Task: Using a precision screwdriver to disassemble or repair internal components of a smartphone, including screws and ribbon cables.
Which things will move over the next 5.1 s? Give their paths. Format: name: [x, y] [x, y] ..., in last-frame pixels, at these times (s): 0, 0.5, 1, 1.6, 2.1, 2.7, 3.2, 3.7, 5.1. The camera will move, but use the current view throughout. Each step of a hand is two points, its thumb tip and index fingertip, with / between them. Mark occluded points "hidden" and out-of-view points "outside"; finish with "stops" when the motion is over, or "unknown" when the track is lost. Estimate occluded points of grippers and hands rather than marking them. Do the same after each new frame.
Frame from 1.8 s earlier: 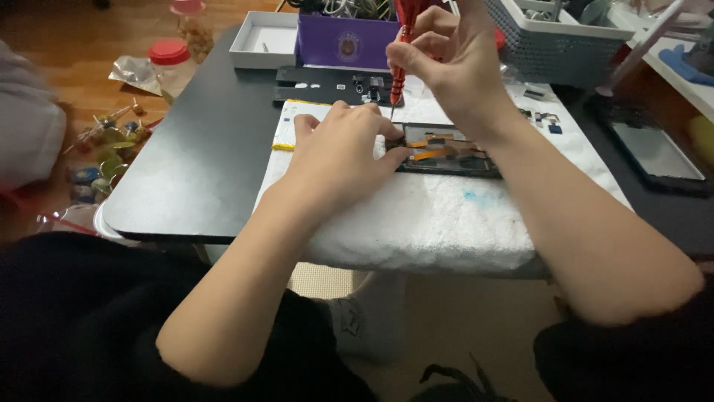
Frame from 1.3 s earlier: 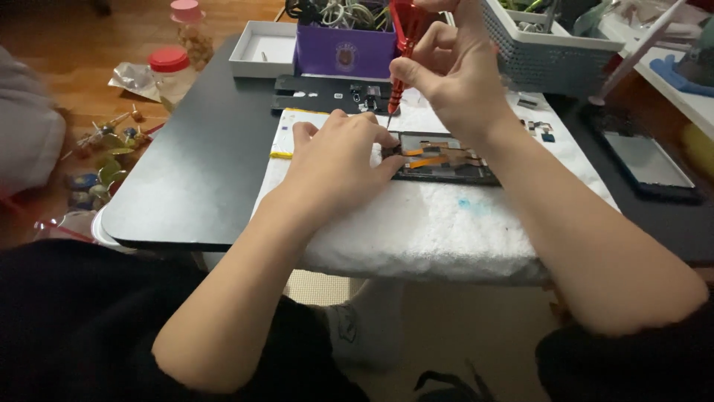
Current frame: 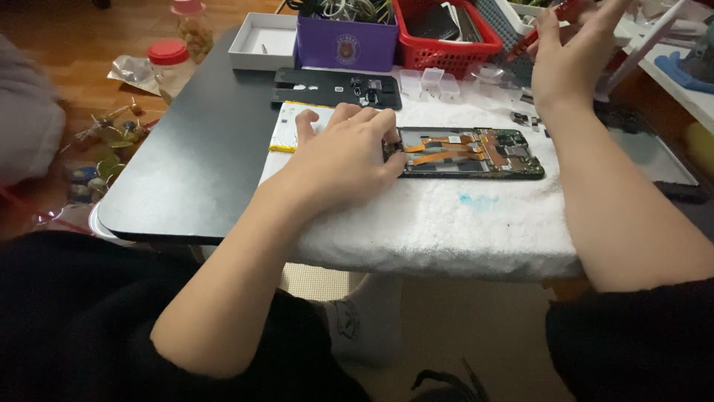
red precision screwdriver: [538, 30] [540, 29] [546, 28] [548, 28] [552, 28] [560, 19] [501, 61] [468, 104] [457, 105]
right hand: [545, 7]/outside [551, 4]/outside [554, 3]/outside outside outside [570, 8]/[602, 3] [513, 46]/[522, 44] [473, 85]/[509, 62] [455, 87]/[494, 54]

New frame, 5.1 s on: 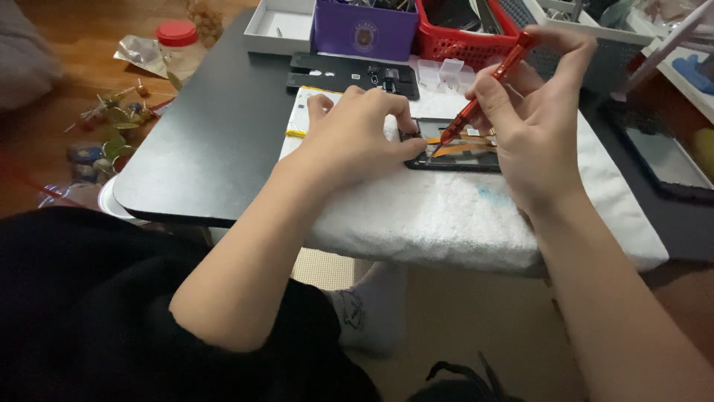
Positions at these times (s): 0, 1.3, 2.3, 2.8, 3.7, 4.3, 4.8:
red precision screwdriver: [481, 96] [492, 94] [493, 103] [493, 101] [494, 101] [497, 97] [453, 137]
right hand: [480, 78]/[524, 44] [500, 90]/[536, 48] [507, 96]/[534, 58] [502, 89]/[534, 55] [508, 89]/[540, 51] [513, 89]/[546, 48] [421, 164]/[434, 167]

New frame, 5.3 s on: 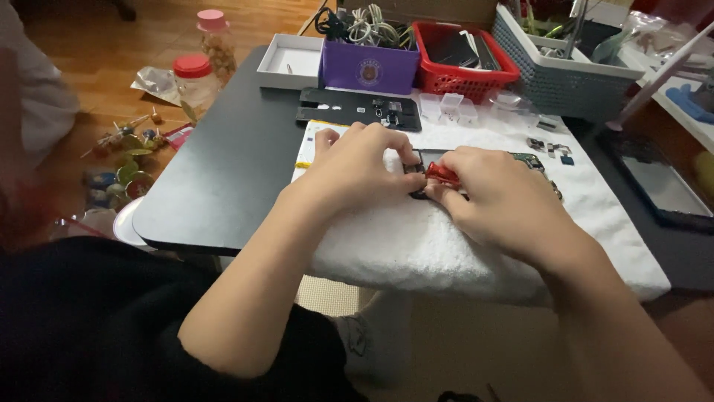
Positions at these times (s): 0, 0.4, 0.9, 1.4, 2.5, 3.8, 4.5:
red precision screwdriver: [443, 175] [437, 175] [426, 164] hidden hidden [567, 67] [564, 68]
right hand: [435, 188]/[453, 201] [436, 192]/[464, 209] [423, 190]/[467, 202] [474, 108]/[486, 137] [535, 68]/[553, 90] [594, 36]/[564, 59] [592, 37]/[565, 58]

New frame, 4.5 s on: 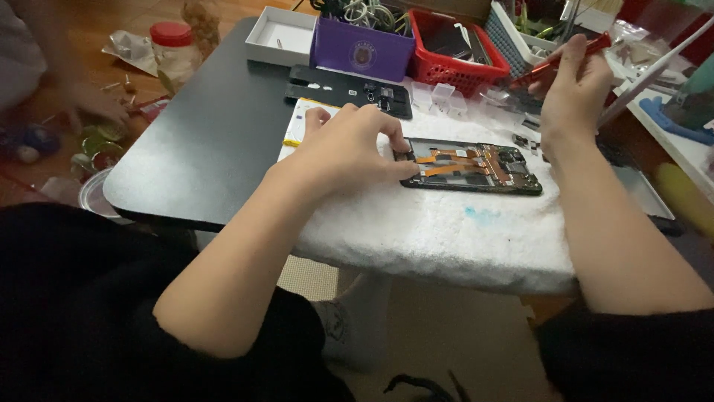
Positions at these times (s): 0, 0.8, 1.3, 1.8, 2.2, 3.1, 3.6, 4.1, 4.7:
red precision screwdriver: [552, 65] [566, 61] [570, 62] [583, 64] [586, 67] [491, 132] [484, 139] stops
left hand: [413, 170]/[400, 168] [417, 171]/[402, 165] [416, 167]/[406, 162] [414, 166]/[401, 165] [416, 165]/[406, 163] [416, 168]/[418, 173] [411, 170]/[420, 179] [419, 186]/[418, 188] [417, 174]/[422, 183]
right hand: [581, 36]/[554, 56] [595, 36]/[563, 54] [596, 35]/[571, 53] [620, 42]/[592, 50] [618, 53]/[594, 58] [501, 95]/[501, 116] [494, 98]/[501, 124] [495, 100]/[498, 124] [502, 100]/[502, 121]

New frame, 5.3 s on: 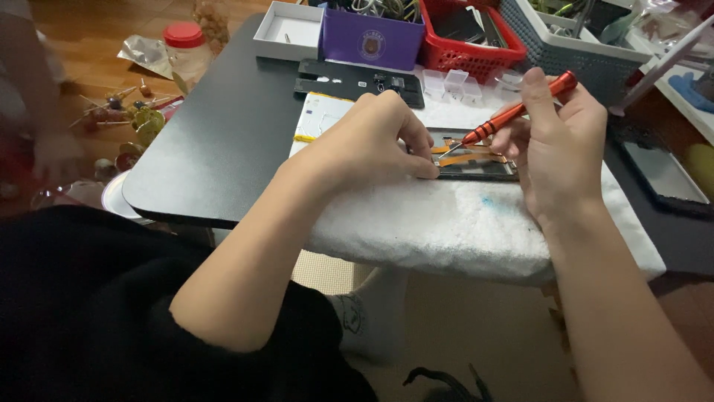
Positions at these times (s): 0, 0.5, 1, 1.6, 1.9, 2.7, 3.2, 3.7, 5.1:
red precision screwdriver: [509, 115] [533, 98] [536, 101] [526, 103] [527, 104] [582, 85] [517, 112] [509, 116] [484, 105]
left hand: [428, 175]/[425, 180] [439, 130]/[422, 158] [435, 52]/[451, 51] [430, 53]/[447, 53] [429, 53]/[447, 52] [409, 90]/[424, 81] [440, 159]/[418, 132] stops
right hand: [529, 68]/[529, 98] [575, 54]/[562, 79] [571, 103]/[558, 97] [560, 112]/[543, 95] [557, 114]/[541, 95] [626, 69]/[593, 79] [543, 65]/[524, 99] [529, 69]/[516, 100] [479, 84]/[528, 50]

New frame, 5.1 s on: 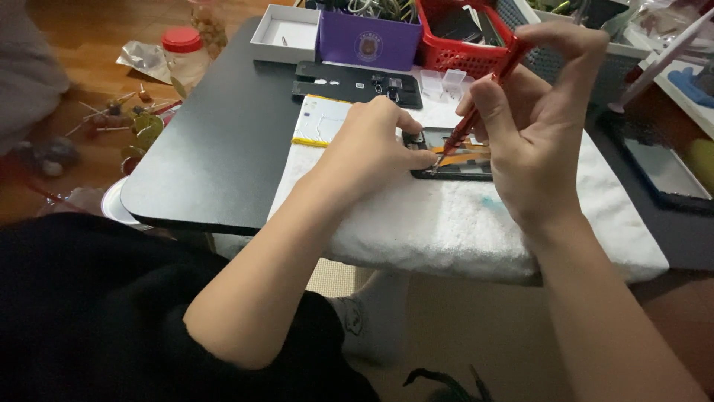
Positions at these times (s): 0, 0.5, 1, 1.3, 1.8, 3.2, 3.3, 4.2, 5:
red precision screwdriver: [480, 103] [467, 100] [476, 105] [479, 100] [491, 102] [508, 101] [507, 99] [501, 104] [499, 110]
right hand: [474, 82]/[523, 47] [465, 101]/[494, 38] [443, 99]/[521, 48] [490, 76]/[520, 43] [479, 79]/[541, 42] [527, 73]/[546, 38] [528, 70]/[539, 45] [508, 73]/[536, 48] [505, 82]/[538, 53]

